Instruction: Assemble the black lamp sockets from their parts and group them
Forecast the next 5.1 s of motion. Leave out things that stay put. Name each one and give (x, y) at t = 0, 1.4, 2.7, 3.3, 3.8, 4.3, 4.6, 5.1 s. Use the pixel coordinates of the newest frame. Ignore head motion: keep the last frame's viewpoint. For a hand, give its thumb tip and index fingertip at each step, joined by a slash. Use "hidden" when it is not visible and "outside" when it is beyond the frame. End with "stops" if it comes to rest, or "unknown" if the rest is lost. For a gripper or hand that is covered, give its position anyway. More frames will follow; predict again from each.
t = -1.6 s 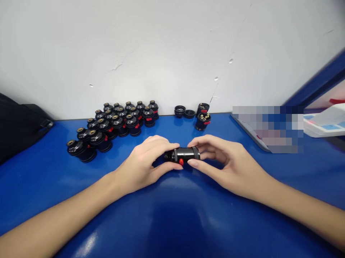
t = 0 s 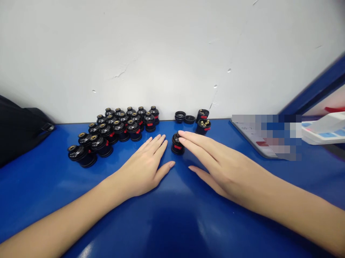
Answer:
assembled black lamp socket: (178, 143) (164, 117) stops
black socket body with red switch: (203, 127) (200, 130) (172, 151) (172, 151) (172, 151) (177, 152) stops
black threaded ring: (190, 118) (190, 118) (189, 119) (186, 148) (186, 152) (188, 152) stops
left hand: (174, 164)/(170, 141) (172, 162)/(162, 139) (173, 163)/(163, 139) (173, 163)/(163, 140) (173, 158)/(178, 138) (179, 158)/(174, 147) (182, 151)/(177, 154) (177, 163)/(175, 147)
right hand: (194, 164)/(178, 142) (195, 137)/(191, 119) (193, 130)/(186, 128) (191, 168)/(185, 160) (191, 158)/(181, 151) (189, 161)/(186, 147) (192, 165)/(189, 156) (188, 164)/(187, 149)

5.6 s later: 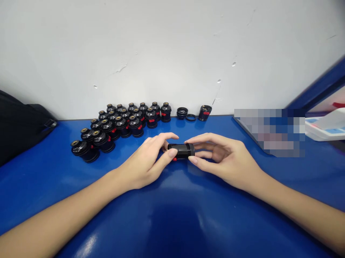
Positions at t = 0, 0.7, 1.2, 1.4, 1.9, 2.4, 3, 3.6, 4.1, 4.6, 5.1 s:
left hand: (177, 154)/(178, 139) (176, 153)/(175, 133) (186, 169)/(181, 132) (176, 154)/(177, 136) (186, 168)/(183, 140) (176, 161)/(180, 141) (178, 162)/(179, 142) (180, 164)/(180, 141) (177, 155)/(179, 140) (177, 151)/(177, 137) (178, 161)/(181, 142)

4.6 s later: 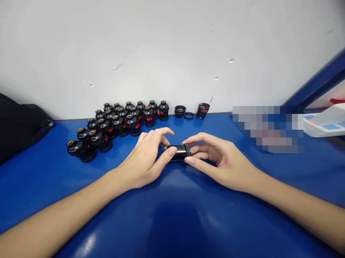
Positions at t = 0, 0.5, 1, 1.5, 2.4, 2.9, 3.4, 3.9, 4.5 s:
black socket body with red switch: (177, 153) (177, 153) (178, 152) (178, 152) (178, 152) (179, 151) (180, 153) (179, 150) (185, 152)
black threaded ring: (188, 150) (188, 150) (189, 150) (189, 151) (189, 151) (189, 150) (189, 152) (187, 153) (181, 159)
left hand: (175, 149)/(174, 135) (176, 159)/(177, 140) (173, 159)/(179, 140) (176, 162)/(177, 137) (178, 164)/(176, 133) (178, 160)/(181, 145) (179, 160)/(182, 145) (177, 158)/(181, 133) (167, 139)/(173, 128)
right hand: (185, 159)/(184, 146) (185, 159)/(184, 147) (186, 157)/(184, 147) (185, 157)/(183, 147) (186, 157)/(183, 147) (184, 157)/(183, 147) (185, 155)/(183, 148) (183, 159)/(181, 148) (186, 161)/(182, 153)

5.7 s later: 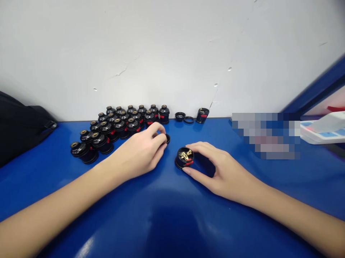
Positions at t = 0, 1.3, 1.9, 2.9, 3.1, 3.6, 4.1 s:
black threaded ring: (180, 164) (194, 160) (193, 157) stops
black domed socket cap: (165, 139) (169, 157) (169, 156) (171, 156) (171, 156) (170, 155) (170, 153)
left hand: (166, 145)/(166, 145) (175, 156)/(176, 161) (175, 157)/(177, 154) (176, 163)/(177, 150) (175, 165)/(177, 149) (177, 164)/(177, 151) (174, 160)/(177, 147)

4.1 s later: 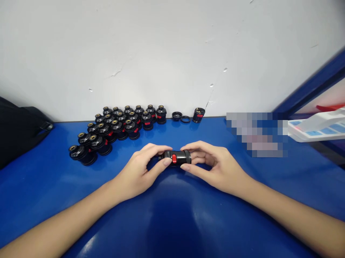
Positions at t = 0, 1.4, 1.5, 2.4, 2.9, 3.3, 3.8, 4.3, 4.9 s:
black socket body with red switch: (179, 158) (178, 157) (178, 157) (170, 159) (160, 148) (159, 135) (159, 122) stops
black threaded ring: (188, 158) (188, 157) (187, 158) (175, 164) hidden hidden hidden hidden hidden
black domed socket cap: (166, 157) (165, 156) (165, 156) (165, 155) (159, 143) (158, 130) (158, 117) stops
left hand: (170, 162)/(173, 149) (170, 165)/(172, 150) (170, 164)/(172, 152) (171, 165)/(173, 149) (158, 152)/(163, 138) (160, 158)/(166, 137) (164, 145)/(164, 124) (162, 160)/(165, 140) unknown
right hand: (181, 168)/(181, 153) (181, 166)/(181, 152) (180, 167)/(181, 153) (180, 170)/(172, 155) (182, 167)/(173, 149) (182, 166)/(173, 149) (181, 166)/(172, 150) (187, 158)/(176, 145) (193, 125)/(195, 109)

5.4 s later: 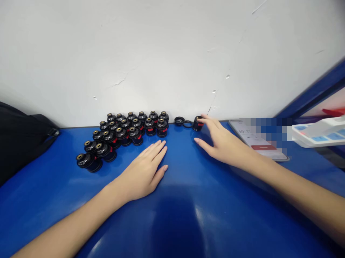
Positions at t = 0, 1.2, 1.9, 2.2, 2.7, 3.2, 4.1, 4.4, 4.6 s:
black socket body with red switch: (198, 123) (174, 149) (174, 149) (168, 154) (167, 157) (174, 163) (179, 170) stops
black threaded ring: (188, 124) (184, 134) (189, 148) (189, 150) (186, 155) (186, 165) (191, 168) stops
left hand: (166, 167)/(170, 149) (168, 168)/(169, 148) (168, 169)/(169, 149) (167, 165)/(172, 138) (165, 161)/(173, 152) (177, 171)/(177, 158) (177, 177)/(183, 164) (173, 178)/(187, 170) (179, 182)/(184, 158)
right hand: (196, 138)/(195, 122) (188, 156)/(183, 139) (183, 170)/(179, 146) (184, 170)/(175, 151) (190, 160)/(180, 152) (188, 173)/(183, 159) (188, 178)/(187, 163) stops

